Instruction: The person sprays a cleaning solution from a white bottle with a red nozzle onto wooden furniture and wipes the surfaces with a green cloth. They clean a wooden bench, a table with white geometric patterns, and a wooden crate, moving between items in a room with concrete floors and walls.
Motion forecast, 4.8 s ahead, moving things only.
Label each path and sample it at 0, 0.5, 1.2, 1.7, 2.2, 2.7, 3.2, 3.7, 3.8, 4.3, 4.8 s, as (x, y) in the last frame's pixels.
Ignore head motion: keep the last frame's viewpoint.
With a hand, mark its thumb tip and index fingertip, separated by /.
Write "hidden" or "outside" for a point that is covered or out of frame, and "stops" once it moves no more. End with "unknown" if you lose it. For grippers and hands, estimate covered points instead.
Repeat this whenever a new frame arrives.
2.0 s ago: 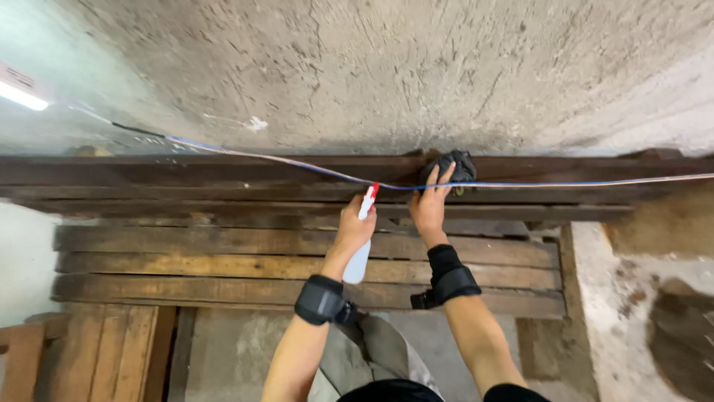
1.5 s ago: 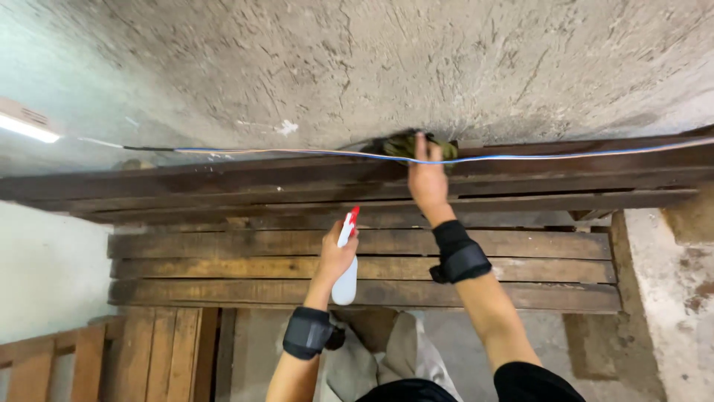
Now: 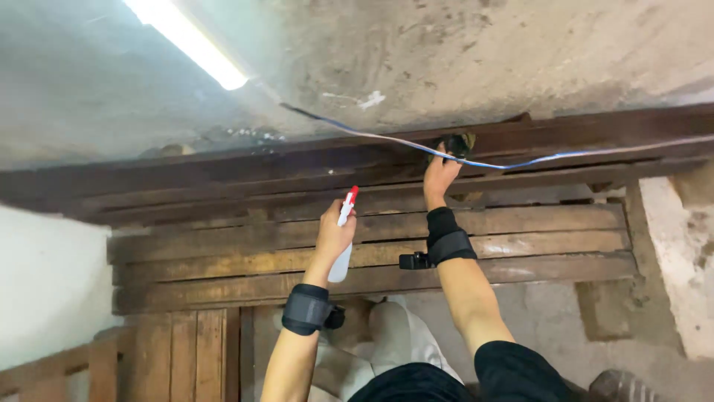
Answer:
white spray bottle with red nozzle: (344, 237) (223, 255) (80, 258) (58, 284) (82, 310) (102, 282) (179, 282) (210, 355) (199, 387) outside outside
dark green cloth: (455, 147) (305, 157) (118, 178) (26, 176) (46, 176) (126, 171) (346, 135) (272, 189) (232, 252) outside outside
left hand: (350, 214)/(350, 207) (227, 234)/(227, 224) (79, 238)/(81, 233) (52, 267)/(46, 258) (74, 292)/(75, 289) (96, 260)/(95, 253) (177, 256)/(177, 249) (190, 328)/(180, 317) (176, 364)/(170, 355) outside outside
right hand: (441, 144)/(447, 147) (295, 160)/(310, 163) (113, 200)/(120, 194) (42, 194)/(13, 189) (73, 187)/(56, 179) (156, 186)/(153, 175) (358, 164)/(355, 145) (266, 208)/(252, 186) (238, 241)/(220, 227) outside outside

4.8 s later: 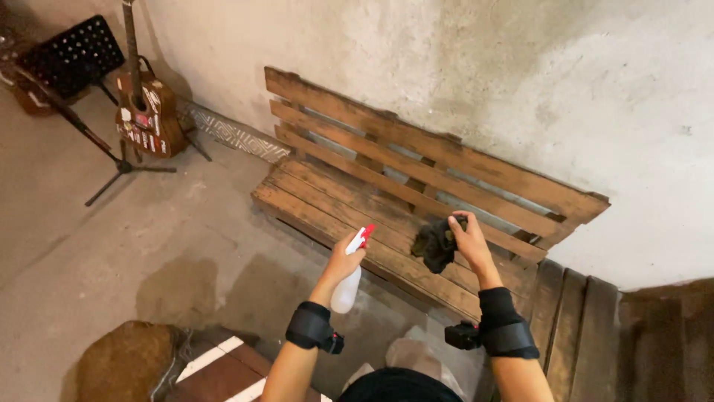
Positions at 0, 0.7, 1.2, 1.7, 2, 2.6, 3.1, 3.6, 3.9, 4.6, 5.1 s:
white spray bottle with red nozzle: (350, 270) (322, 236) (258, 241) (140, 236) (122, 262) (194, 303) (250, 320) (259, 335) (274, 347) (247, 343) (240, 337)
dark green cloth: (436, 243) (378, 182) (286, 180) (190, 164) (139, 174) (124, 291) (189, 321) (203, 355) (220, 374) (208, 367) (191, 350)
left hand: (363, 249)/(366, 241) (325, 214)/(321, 206) (250, 219)/(245, 211) (130, 214)/(123, 209) (102, 244)/(94, 243) (175, 314)/(172, 324) (247, 325)/(247, 332) (255, 338)/(255, 350) (270, 347)/(267, 359) (242, 342)/(237, 354) (235, 336)/(231, 345)
right hand: (452, 217)/(454, 214) (383, 182)/(384, 154) (291, 174)/(289, 166) (189, 156)/(186, 151) (131, 167)/(128, 163) (122, 286)/(114, 294) (186, 315)/(179, 323) (206, 344)/(201, 362) (236, 369)/(217, 389) (218, 365)/(205, 380) (202, 342)/(186, 361)

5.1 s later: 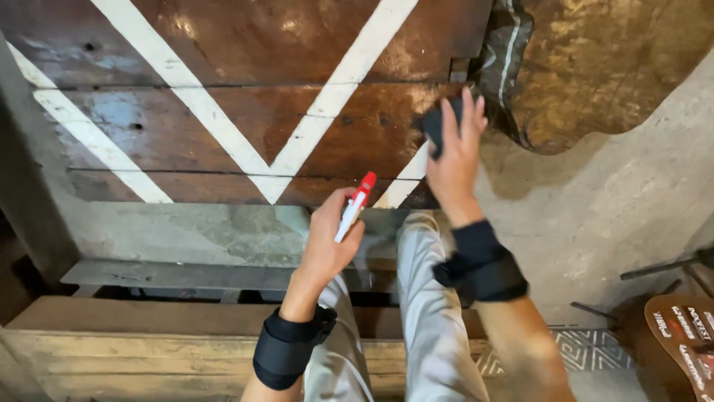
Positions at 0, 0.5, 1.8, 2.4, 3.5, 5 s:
white spray bottle with red nozzle: (346, 223) (314, 225) (227, 247) (283, 249) (320, 230) (100, 250)
dark green cloth: (446, 123) (474, 125) (411, 140) (449, 169) (430, 151) (135, 116)
left hand: (357, 220)/(358, 195) (325, 220)/(324, 193) (235, 240)/(230, 217) (293, 248)/(293, 221) (331, 228)/(333, 203) (101, 242)/(87, 223)
right hand: (434, 140)/(444, 101) (454, 138)/(465, 103) (408, 175)/(386, 134) (448, 199)/(436, 157) (432, 184)/(416, 149) (155, 128)/(93, 98)

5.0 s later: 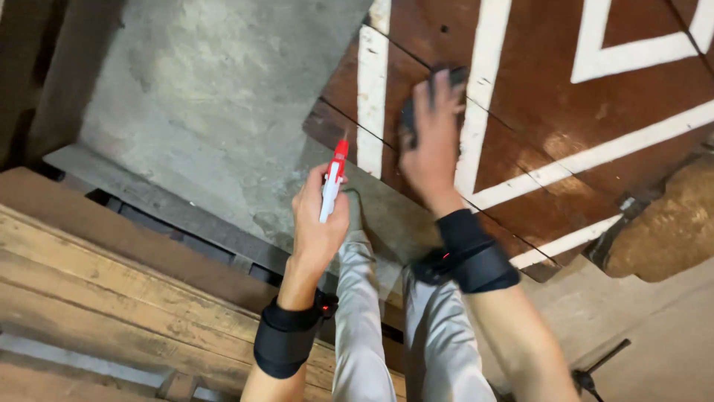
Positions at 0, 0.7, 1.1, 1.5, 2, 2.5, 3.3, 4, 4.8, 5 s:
white spray bottle with red nozzle: (330, 198) (285, 229) (290, 221) (361, 234) (624, 211) (670, 164) (663, 127) (614, 117) (564, 100) (534, 111)
dark green cloth: (428, 105) (370, 144) (335, 134) (552, 203) (562, 224) (680, 129) (615, 112) (599, 147) (685, 81) (580, 68)
left hand: (336, 191)/(333, 168) (291, 224)/(286, 202) (298, 215)/(292, 190) (365, 229)/(364, 201) (626, 210)/(641, 186) (671, 166)/(685, 146) (665, 132)/(682, 106) (617, 122)/(628, 91) (571, 105)/(578, 73) (541, 110)/(542, 96)
right hand: (414, 117)/(428, 78) (390, 171)/(356, 133) (353, 170)/(313, 125) (541, 227)/(546, 188) (546, 260)/(567, 215) (642, 141)/(701, 110) (593, 149)/(619, 97) (601, 183)/(609, 135) (654, 114)/(702, 51) (561, 109)/(585, 43)

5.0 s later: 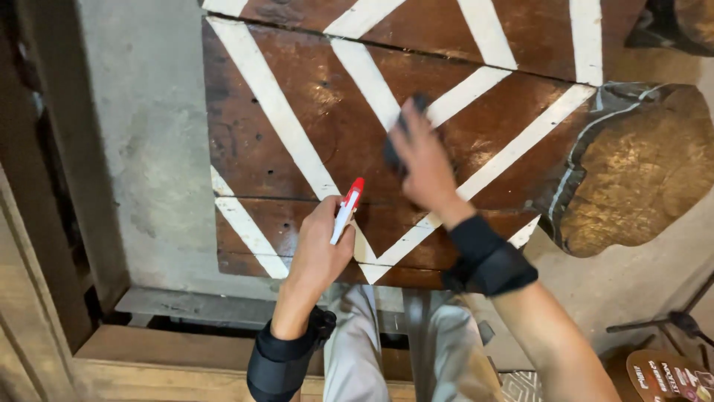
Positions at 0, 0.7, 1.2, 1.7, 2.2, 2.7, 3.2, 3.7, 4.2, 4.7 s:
white spray bottle with red nozzle: (341, 224) (277, 249) (240, 197) (186, 238) (165, 227) (182, 264) (215, 280) (238, 272) (337, 246) (455, 243)
dark green cloth: (406, 134) (340, 193) (319, 122) (240, 63) (284, 25) (286, 93) (424, 124) (366, 182) (392, 170) (493, 136)
left hand: (346, 222)/(346, 207) (282, 250)/(277, 222) (246, 197)/(236, 170) (192, 235)/(186, 211) (170, 223)/(163, 196) (186, 262)/(182, 233) (220, 276)/(208, 251) (245, 271)/(238, 242) (347, 243)/(343, 214) (465, 244)/(467, 214)
right hand: (415, 166)/(393, 121) (361, 222)/(325, 195) (334, 156)/(298, 113) (271, 91)/(217, 41) (301, 57)/outside (304, 124)/(263, 79) (425, 144)/(411, 101) (373, 199)/(356, 182) (385, 203)/(373, 181) (479, 157)/(479, 133)

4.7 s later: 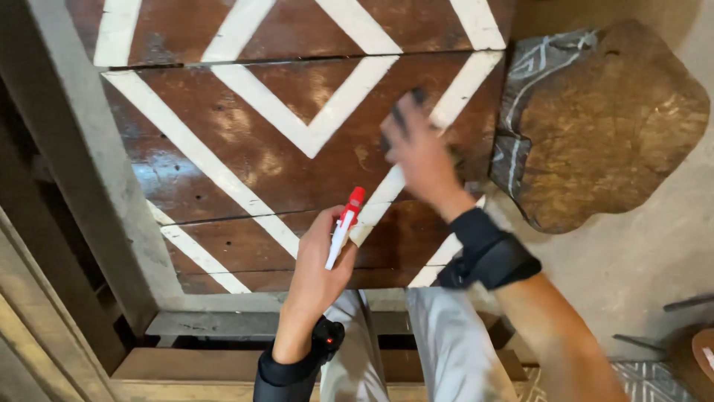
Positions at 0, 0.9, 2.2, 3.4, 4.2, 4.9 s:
white spray bottle with red nozzle: (339, 241) (293, 231) (108, 267) (198, 367) (235, 384) (237, 367)
dark green cloth: (403, 122) (448, 145) (236, 182) (231, 254) (268, 272) (330, 140)
left hand: (351, 241)/(348, 210) (303, 222)/(297, 209) (113, 263)/(107, 240) (201, 359)/(185, 342) (239, 378)/(230, 361) (242, 358)/(233, 342)
right hand: (395, 146)/(386, 121) (453, 167)/(431, 142) (247, 197)/(223, 191) (268, 273)/(234, 272) (290, 293)/(254, 285) (315, 146)/(327, 103)

